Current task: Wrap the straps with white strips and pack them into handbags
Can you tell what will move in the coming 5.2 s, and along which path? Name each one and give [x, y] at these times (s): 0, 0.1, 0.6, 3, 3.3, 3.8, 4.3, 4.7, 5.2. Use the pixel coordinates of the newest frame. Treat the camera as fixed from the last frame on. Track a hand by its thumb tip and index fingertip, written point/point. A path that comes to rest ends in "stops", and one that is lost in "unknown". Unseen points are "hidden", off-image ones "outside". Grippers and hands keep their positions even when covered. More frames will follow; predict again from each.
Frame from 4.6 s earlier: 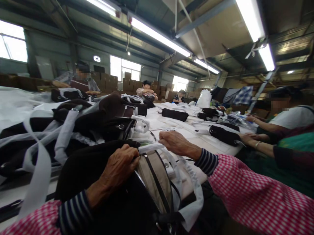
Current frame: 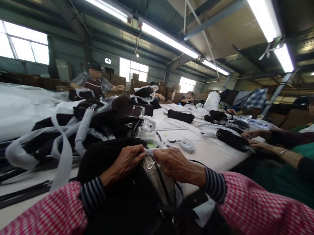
black handbag with beige lining: [130, 189] [129, 189] [129, 189] [130, 175] [130, 191] [129, 186] [130, 188] stops
coiled white-wrapped strap: [164, 149] [166, 150] [172, 153] [170, 151] [170, 151] [170, 152] hidden hidden hidden
left hand: [146, 153]/[143, 158] [146, 152]/[142, 158] [145, 150]/[141, 157] [146, 155]/[145, 158] [144, 155]/[145, 157] [145, 154]/[142, 158] [147, 141]/[144, 145] [146, 143]/[144, 142] [147, 143]/[145, 147]
right hand: [163, 159]/[158, 160] [156, 159]/[153, 159] [152, 158]/[150, 155] [147, 158]/[146, 156] [148, 158]/[146, 156] [148, 159]/[147, 156] [151, 158]/[146, 157] [149, 142]/[151, 143] [147, 140]/[148, 141]

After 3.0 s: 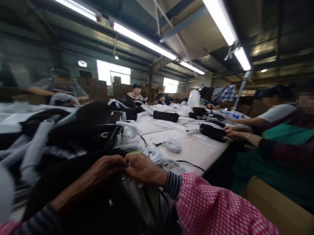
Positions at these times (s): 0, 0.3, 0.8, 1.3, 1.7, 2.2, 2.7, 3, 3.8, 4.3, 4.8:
black handbag with beige lining: [103, 199] [104, 220] [100, 215] [98, 221] [98, 221] [98, 221] [98, 221] [98, 221] [98, 221] outside outside
left hand: [125, 168]/[125, 171] [124, 168]/[126, 169] [124, 167]/[121, 172] [123, 152]/[121, 156] [123, 154]/[121, 154] [122, 155]/[122, 159] [122, 157]/[123, 161] [123, 159]/[123, 162] [124, 159]/[125, 162] [114, 203]/[140, 190] [111, 204]/[121, 210]
right hand: [127, 171]/[126, 168] [129, 170]/[126, 168] [127, 172]/[126, 170] [127, 173]/[123, 172] [125, 153]/[129, 154] [123, 151]/[124, 152] [120, 154]/[123, 157] [121, 155]/[124, 157] [122, 156]/[127, 158] [156, 167]/[145, 163] [165, 160]/[157, 162]

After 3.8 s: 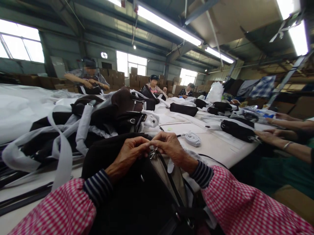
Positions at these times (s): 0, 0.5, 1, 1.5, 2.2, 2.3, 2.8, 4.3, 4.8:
black handbag with beige lining: [137, 189] [135, 209] [136, 206] [138, 198] [134, 184] [135, 185] [133, 187] [136, 188] [132, 186]
coiled white-wrapped strap: hidden [170, 148] [178, 144] stops
left hand: [153, 143]/[152, 146] [147, 178]/[168, 172] [144, 178]/[151, 185] [137, 170]/[149, 158] [142, 152]/[140, 162] [143, 154]/[141, 164] [131, 165]/[149, 160] unknown
right hand: [152, 141]/[154, 143] [179, 156]/[168, 150] [188, 151]/[180, 152] [162, 156]/[159, 158] [152, 162]/[152, 161] [155, 165]/[155, 165] [158, 164]/[160, 169] [153, 167]/[153, 167] [156, 170]/[156, 172]

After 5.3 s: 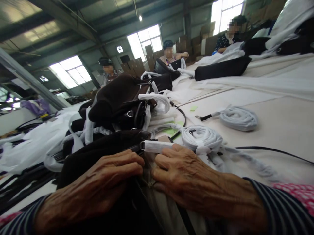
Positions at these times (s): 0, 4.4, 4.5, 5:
black handbag with beige lining: [125, 206] [102, 200] [101, 202] [109, 192]
left hand: [120, 180]/[138, 169] [86, 211]/[93, 203] [90, 200]/[95, 196] [87, 144]/[80, 125]

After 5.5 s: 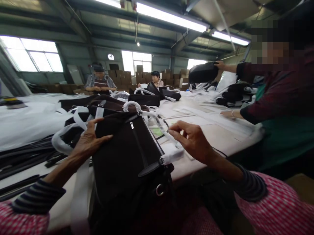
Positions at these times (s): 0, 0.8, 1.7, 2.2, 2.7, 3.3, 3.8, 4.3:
black handbag with beige lining: [128, 166] [125, 163] [121, 153] [118, 160] [115, 155] [99, 189] [113, 195] [106, 186]
left hand: [113, 132]/[103, 120] [102, 216]/[112, 185] unknown
right hand: [167, 136]/[168, 139] [173, 175]/[164, 159] [102, 188]/[96, 184] [150, 137]/[152, 142] [125, 155]/[131, 141] [134, 154]/[140, 149] outside/[147, 205] outside/[138, 216]

